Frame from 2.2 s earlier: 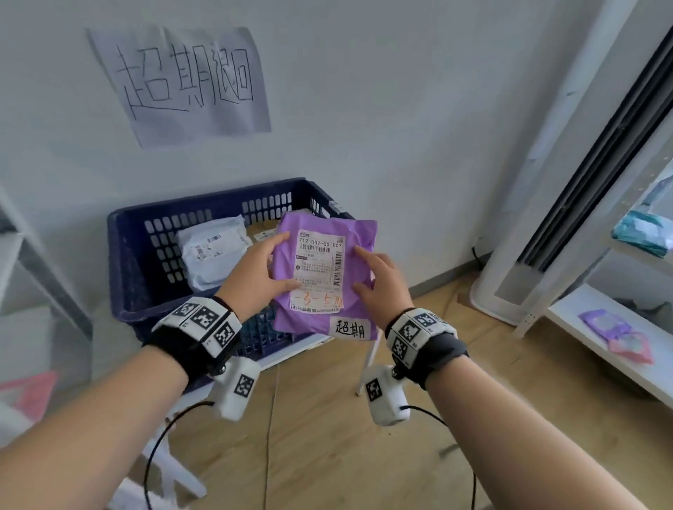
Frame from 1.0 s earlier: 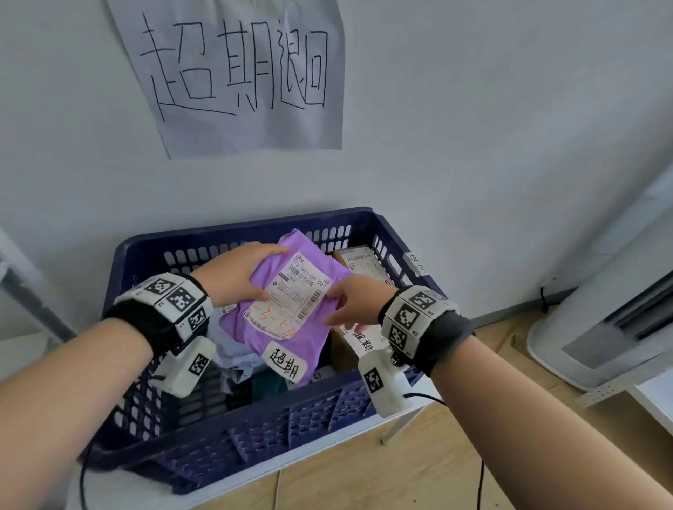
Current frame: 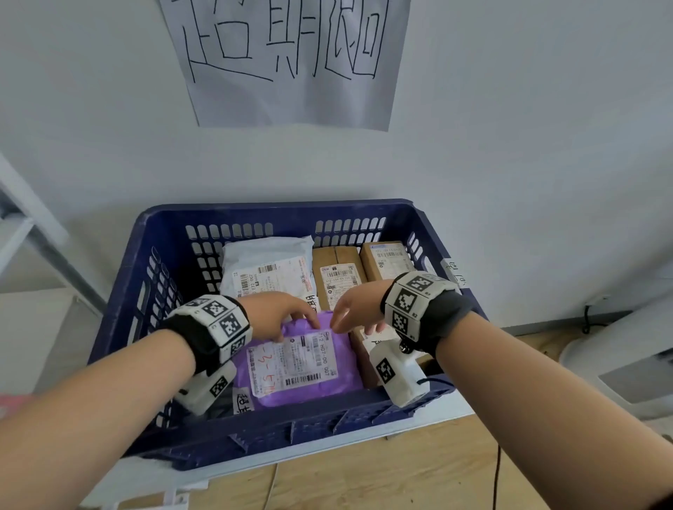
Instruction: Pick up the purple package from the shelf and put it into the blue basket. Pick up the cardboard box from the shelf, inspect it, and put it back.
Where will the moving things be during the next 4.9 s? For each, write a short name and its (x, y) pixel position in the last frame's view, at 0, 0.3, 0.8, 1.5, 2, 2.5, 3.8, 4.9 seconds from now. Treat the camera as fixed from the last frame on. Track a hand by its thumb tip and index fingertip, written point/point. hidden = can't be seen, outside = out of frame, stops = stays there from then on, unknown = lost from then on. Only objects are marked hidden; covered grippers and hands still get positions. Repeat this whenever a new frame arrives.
purple mailer with handwritten sticker: (297, 365) (300, 371) (310, 386) (310, 379) (283, 378) (283, 378) hidden hidden
left hand: (279, 337)/(320, 328) (290, 342)/(330, 340) (304, 370)/(322, 353) (313, 346)/(319, 332) (317, 300)/(331, 277) (262, 245)/(253, 181) unknown
right hand: (330, 328)/(332, 323) (331, 317)/(334, 318) (332, 309)/(338, 315) (339, 283)/(341, 288) (334, 274)/(333, 255) (303, 248)/(320, 197) unknown

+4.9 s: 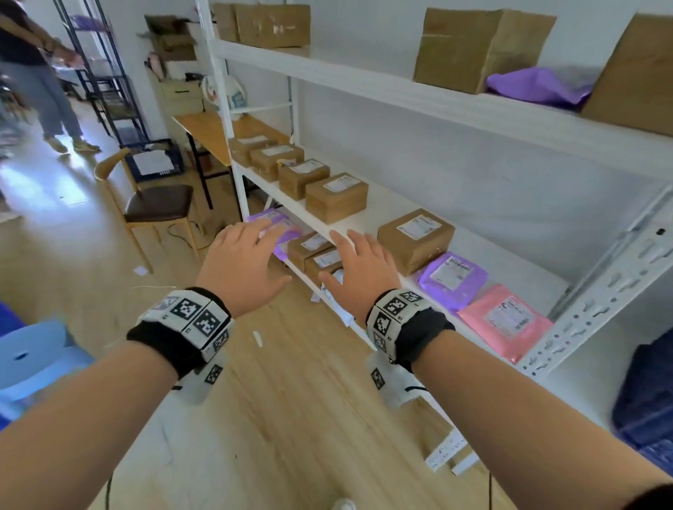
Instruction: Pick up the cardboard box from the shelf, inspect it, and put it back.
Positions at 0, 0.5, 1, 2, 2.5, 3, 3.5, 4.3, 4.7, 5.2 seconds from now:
cardboard box with white label: (415, 238) (415, 238) (415, 238) (415, 238) (412, 229) (413, 232) (420, 200) (410, 173) (408, 173) (396, 173)
left hand: (289, 278)/(278, 234) (335, 201)/(330, 166) (380, 190)/(384, 160) (397, 213)/(412, 193) (399, 228)/(408, 208) (397, 234)/(410, 213) (399, 212)/(415, 179) (389, 194)/(403, 155) (388, 194)/(401, 156) (376, 194)/(390, 156)
right hand: (321, 268)/(334, 228) (362, 190)/(374, 162) (407, 185)/(424, 164) (423, 216)/(445, 206) (418, 234)/(445, 232) (421, 242)/(443, 238) (424, 218)/(454, 207) (417, 196)/(450, 173) (416, 198)/(449, 174) (402, 196)/(434, 173)

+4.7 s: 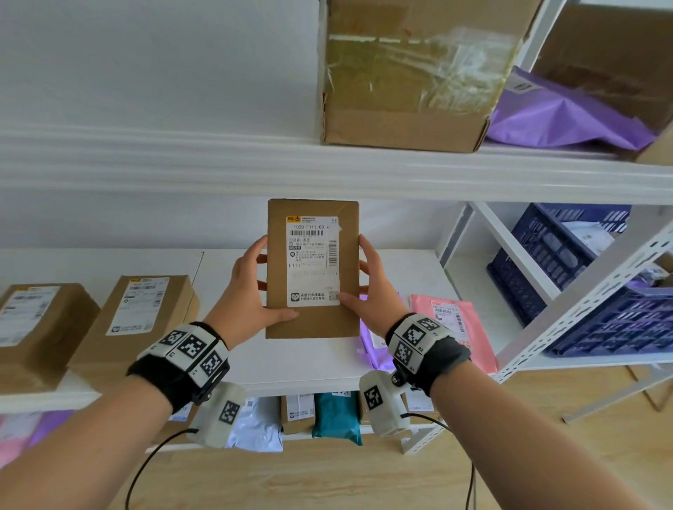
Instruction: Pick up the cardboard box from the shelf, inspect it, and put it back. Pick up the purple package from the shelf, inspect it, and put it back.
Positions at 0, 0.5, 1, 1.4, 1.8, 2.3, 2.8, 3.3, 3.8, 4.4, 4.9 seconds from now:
cardboard box with white label: (312, 268) (291, 277) (262, 288) (251, 300) (247, 314) (247, 320) (251, 319) (253, 317) (265, 316) stops
left hand: (296, 313)/(268, 239) (274, 322)/(245, 246) (247, 332)/(220, 257) (234, 322)/(215, 271) (226, 328)/(214, 290) (226, 332)/(216, 296) (231, 334)/(221, 298) (251, 318)/(241, 281) (317, 285)/(313, 248) (393, 297)/(387, 256) (404, 294)/(389, 253)
right hand: (342, 294)/(361, 239) (318, 301)/(337, 244) (291, 310)/(308, 256) (274, 309)/(291, 269) (270, 318)/(285, 286) (268, 323)/(285, 294) (272, 324)/(288, 295) (281, 311)/(297, 287) (338, 284)/(350, 250) (436, 271)/(444, 229) (442, 276)/(449, 237)

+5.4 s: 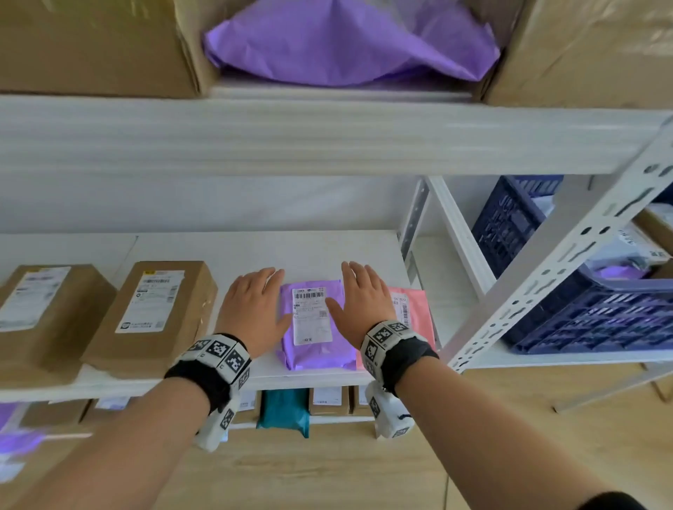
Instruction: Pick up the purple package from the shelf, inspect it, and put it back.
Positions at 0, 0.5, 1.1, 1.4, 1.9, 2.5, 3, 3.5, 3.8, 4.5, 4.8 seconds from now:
purple mailer with white label: (314, 325) (314, 325) (308, 324) (303, 310) (295, 281) (290, 276) (286, 273) (274, 281) (257, 286) (263, 314) (267, 322)
left hand: (290, 309)/(278, 267) (291, 335)/(280, 300) (288, 340)/(284, 303) (287, 329)/(283, 301) (259, 276)/(267, 280) (251, 275)/(247, 279) (246, 271)/(243, 276) (235, 282)/(221, 260) (241, 312)/(231, 269) (251, 356)/(248, 314) (251, 360)/(253, 324)
right hand: (328, 293)/(346, 258) (330, 323)/(344, 298) (341, 336)/(350, 317) (340, 324)/(333, 310) (341, 291)/(336, 272) (329, 278)/(334, 270) (327, 275)/(332, 267) (319, 280)/(329, 243) (290, 308)/(294, 268) (269, 347)/(289, 315) (278, 353)/(292, 325)

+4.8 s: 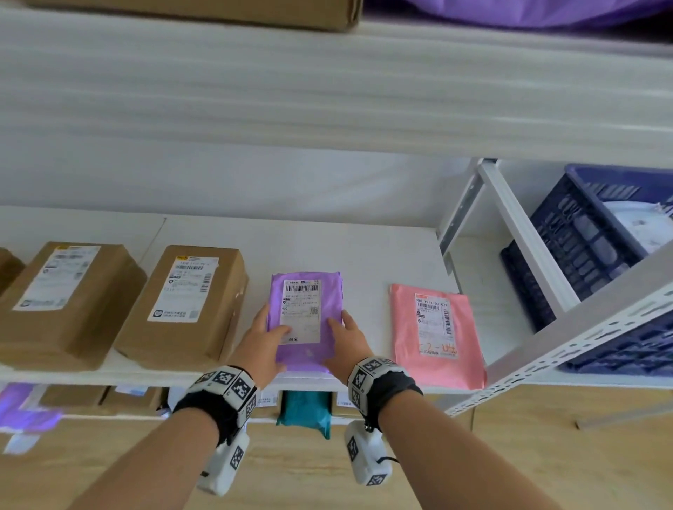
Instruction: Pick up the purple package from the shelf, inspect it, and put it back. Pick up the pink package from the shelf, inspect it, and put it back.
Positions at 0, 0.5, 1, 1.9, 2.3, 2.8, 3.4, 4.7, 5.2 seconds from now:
pink mailer with white label: (436, 334) (436, 334) (436, 334) (412, 335) (411, 344) (413, 325) (421, 293) (442, 267) (438, 268)
left hand: (286, 360)/(289, 321) (296, 361)/(289, 327) (379, 346)/(372, 313) (372, 347)/(360, 320) (375, 351)/(378, 335) (367, 326)/(362, 298) (361, 303)/(351, 260) (380, 277)/(366, 227) (376, 275)/(363, 235)
right hand: (315, 353)/(328, 324) (340, 348)/(342, 317) (429, 359)/(439, 326) (437, 367)/(441, 341) (449, 355)/(442, 339) (459, 339)/(443, 320) (465, 305)/(459, 287) (497, 287)/(502, 254) (494, 287)/(510, 252)

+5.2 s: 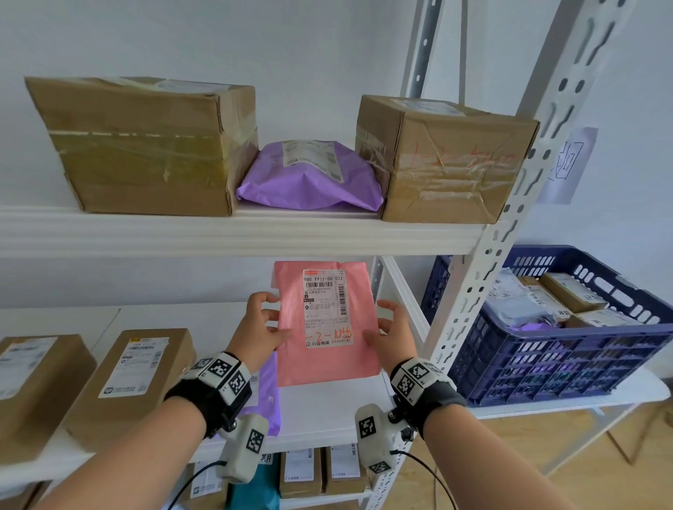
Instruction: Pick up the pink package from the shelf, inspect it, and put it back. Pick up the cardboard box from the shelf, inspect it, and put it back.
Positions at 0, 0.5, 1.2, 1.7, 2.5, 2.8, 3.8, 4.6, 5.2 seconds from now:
pink mailer with white label: (326, 321) (334, 329) (333, 375) (336, 385) stops
left hand: (288, 332)/(277, 304) (300, 338)/(301, 324) (298, 394)/(306, 366) (299, 394)/(303, 384) (310, 380)/(313, 351) (312, 410)/(312, 377) outside/(338, 504) (341, 494)/(333, 468) (344, 483)/(341, 459)
right hand: (370, 332)/(376, 307) (370, 335)/(358, 329) (361, 397)/(355, 372) (364, 408)/(359, 383) (342, 373)/(352, 336) (340, 400)/(349, 360) outside/(364, 486) (355, 468)/(363, 448) (358, 481)/(367, 458)

